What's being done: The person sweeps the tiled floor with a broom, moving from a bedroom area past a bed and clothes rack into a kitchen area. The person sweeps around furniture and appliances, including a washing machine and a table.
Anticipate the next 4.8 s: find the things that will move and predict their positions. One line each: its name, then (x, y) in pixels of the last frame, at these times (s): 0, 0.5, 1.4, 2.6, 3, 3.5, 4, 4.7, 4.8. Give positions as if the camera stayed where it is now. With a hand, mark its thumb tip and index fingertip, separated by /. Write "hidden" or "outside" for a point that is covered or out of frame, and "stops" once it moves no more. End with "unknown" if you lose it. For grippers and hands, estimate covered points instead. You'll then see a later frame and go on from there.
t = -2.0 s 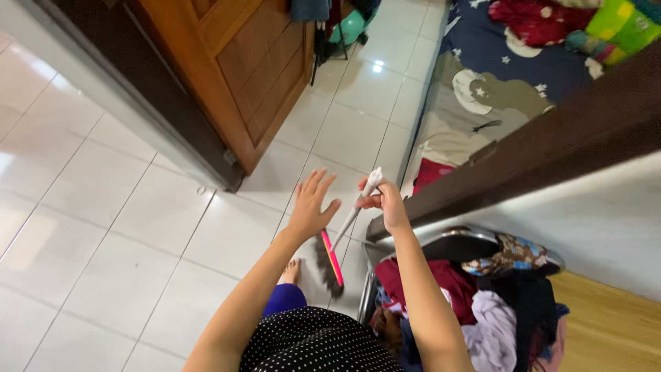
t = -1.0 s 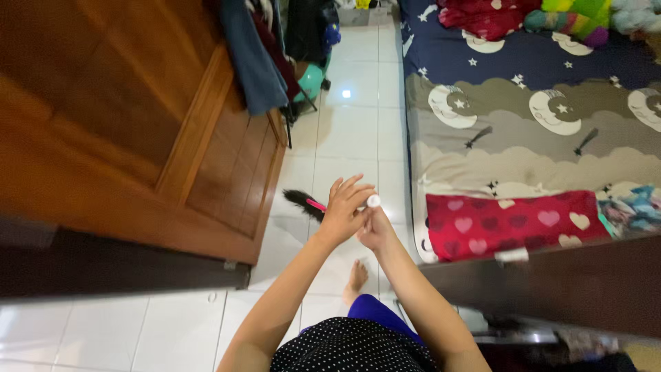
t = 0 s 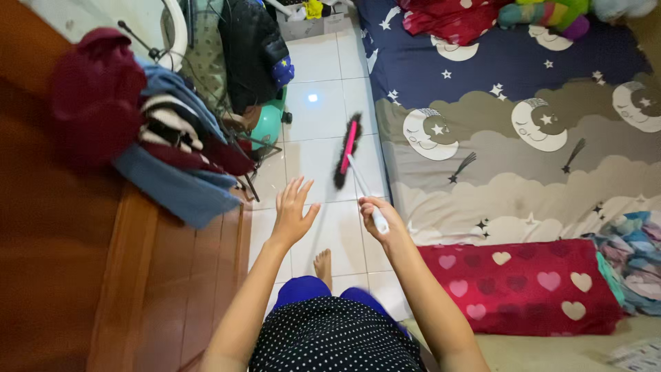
broom with pink head, black bristles and pale handle: (357, 177) (348, 116) (351, 11) outside outside outside outside outside outside
left hand: (318, 206)/(310, 182) (312, 123)/(305, 102) (325, 6)/outside outside outside outside outside outside outside
right hand: (365, 197)/(364, 200) (359, 136)/(357, 138) (361, 22)/(361, 25) outside outside outside outside outside outside

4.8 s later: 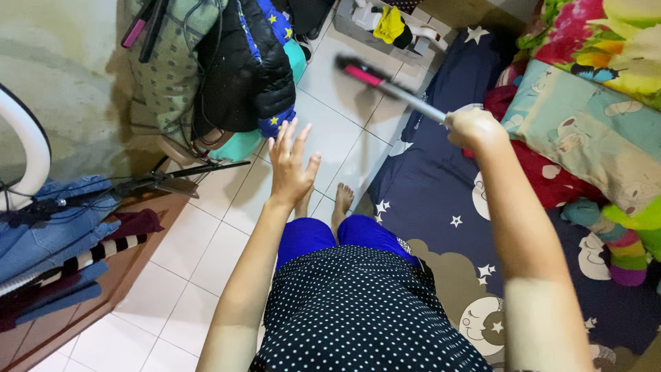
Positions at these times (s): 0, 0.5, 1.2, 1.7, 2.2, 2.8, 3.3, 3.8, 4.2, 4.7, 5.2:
broom with pink head, black bristles and pale handle: (405, 96) (411, 117) (415, 128) (400, 122) (374, 173) (356, 135) (312, 173) (309, 235) (332, 205) (330, 223) (321, 257)
left hand: (318, 156)/(309, 125) (328, 161)/(320, 131) (339, 161)/(332, 130) (309, 167)/(295, 138) (286, 176)/(272, 147) (204, 236)/(186, 213) (202, 261)/(184, 239) (230, 263)/(216, 239) (239, 270)/(224, 248) (216, 280)/(197, 261) (225, 289)/(204, 272)
right hand: (453, 136)/(449, 127) (436, 161)/(432, 152) (465, 165)/(459, 154) (427, 166)/(426, 157) (431, 207)/(423, 193) (376, 176)/(378, 169) (350, 210)/(345, 200) (361, 267)/(351, 249) (389, 261)/(386, 238) (366, 265)/(368, 256) (375, 288)/(372, 275)

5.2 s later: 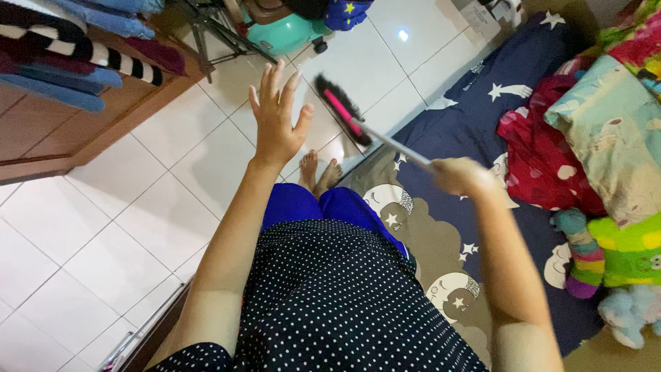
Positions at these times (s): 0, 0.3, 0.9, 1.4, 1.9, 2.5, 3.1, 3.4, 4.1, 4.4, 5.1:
broom with pink head, black bristles and pale handle: (385, 139) (426, 101) (397, 146) (429, 117) (366, 124) (317, 117) (321, 160) (352, 147) (279, 200) (320, 178) (272, 182)
left hand: (308, 108)/(300, 73) (293, 117)/(279, 84) (314, 125)/(302, 93) (317, 131)/(309, 98) (260, 141)/(243, 111) (192, 172)/(171, 142) (169, 193)/(149, 167) (175, 194)/(157, 168) (199, 189)/(184, 163) (183, 196)/(167, 171) (156, 216)/(132, 194)
right hand: (438, 181)/(433, 172) (467, 152)/(462, 141) (434, 187)/(431, 174) (467, 171)/(465, 155) (396, 170)/(393, 161) (354, 164)/(350, 151) (369, 217)/(368, 192) (376, 204)/(379, 190) (328, 238)/(325, 220) (363, 229)/(365, 210) (310, 221)/(309, 210)

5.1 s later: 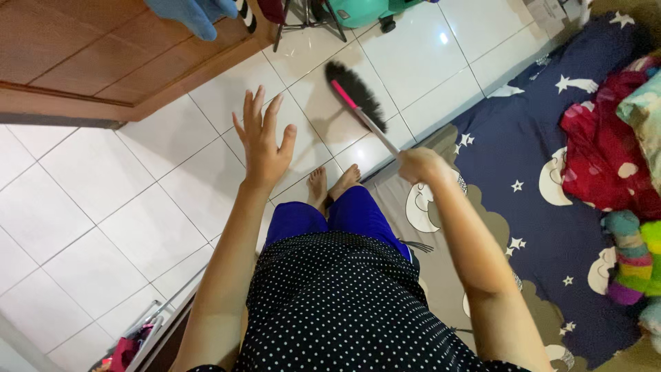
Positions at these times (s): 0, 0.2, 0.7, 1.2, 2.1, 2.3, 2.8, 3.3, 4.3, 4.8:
broom with pink head, black bristles and pale handle: (374, 128) (370, 120) (345, 107) (337, 81) (377, 113) (381, 130) (297, 159) (361, 117) (330, 91) (387, 19)
left hand: (293, 128)/(281, 97) (283, 133)/(269, 102) (255, 149)/(237, 122) (234, 160)/(214, 136) (245, 150)/(227, 125) (246, 154)/(229, 130) (250, 153)/(233, 127) (258, 131)/(239, 102) (261, 106)/(230, 95) (291, 131)/(261, 129)
right hand: (412, 170)/(407, 162) (422, 157)/(416, 149) (394, 138)/(389, 129) (376, 117)/(369, 102) (426, 157)/(425, 144) (412, 171)/(412, 163) (344, 184)/(344, 180) (427, 156)/(426, 139) (397, 85)/(387, 78) (451, 5)/(448, 1)

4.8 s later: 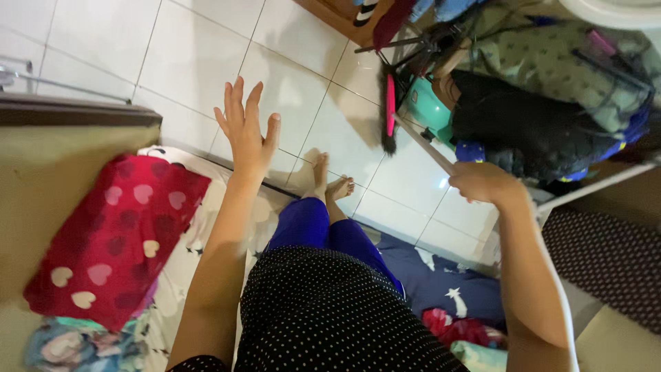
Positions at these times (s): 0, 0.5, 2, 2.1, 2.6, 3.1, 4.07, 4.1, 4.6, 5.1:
broom with pink head, black bristles and pale handle: (418, 139) (334, 95) (303, 44) (312, 56) (336, 174) (318, 219) (295, 237) (298, 244) (289, 210) (283, 186)
left hand: (277, 114)/(261, 85) (260, 101)/(240, 73) (216, 125)/(180, 117) (239, 141)/(205, 134) (275, 240)/(244, 245) (265, 312)/(235, 324) (253, 323)/(221, 332) (253, 322)/(221, 331) (263, 343)/(232, 351) (263, 328)/(233, 335)
right hand: (451, 184)/(453, 179) (374, 135)/(376, 136) (401, 75)/(391, 78) (404, 69)/(395, 75) (388, 159)/(380, 170) (301, 199)/(310, 201) (309, 229)/(314, 236) (312, 234)/(316, 242) (289, 210)/(294, 212) (324, 201)/(324, 202)

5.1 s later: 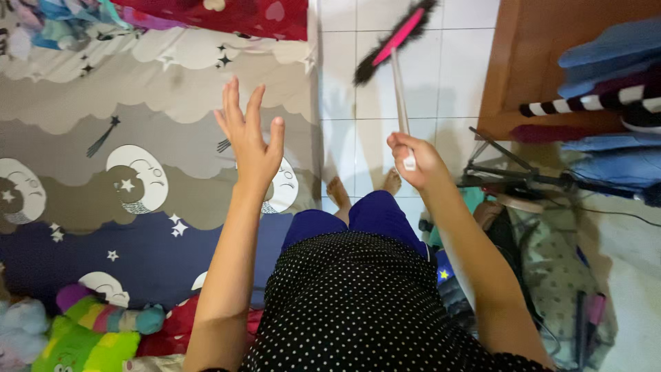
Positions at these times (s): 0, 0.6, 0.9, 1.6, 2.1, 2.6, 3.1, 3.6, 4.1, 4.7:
broom with pink head, black bristles and pale handle: (399, 88) (379, 143) (404, 87) (417, 135) (456, 47) (424, 129) (445, 46) (383, 58) outside (383, 13)
left hand: (280, 119)/(263, 89) (327, 103)/(307, 72) (327, 121)/(304, 95) (377, 95)/(356, 65) (374, 104)/(352, 76) (406, 80)/(388, 46) (364, 68)/(345, 33) outside outside outside
right hand: (400, 135)/(396, 136) (437, 156)/(424, 163) (443, 123)/(440, 126) (475, 138)/(467, 143) (468, 113)/(468, 110) (482, 139)/(472, 143) (449, 102)/(454, 101) (433, 89)/(423, 92) (417, 44)/(422, 43) (421, 48)/(417, 52)

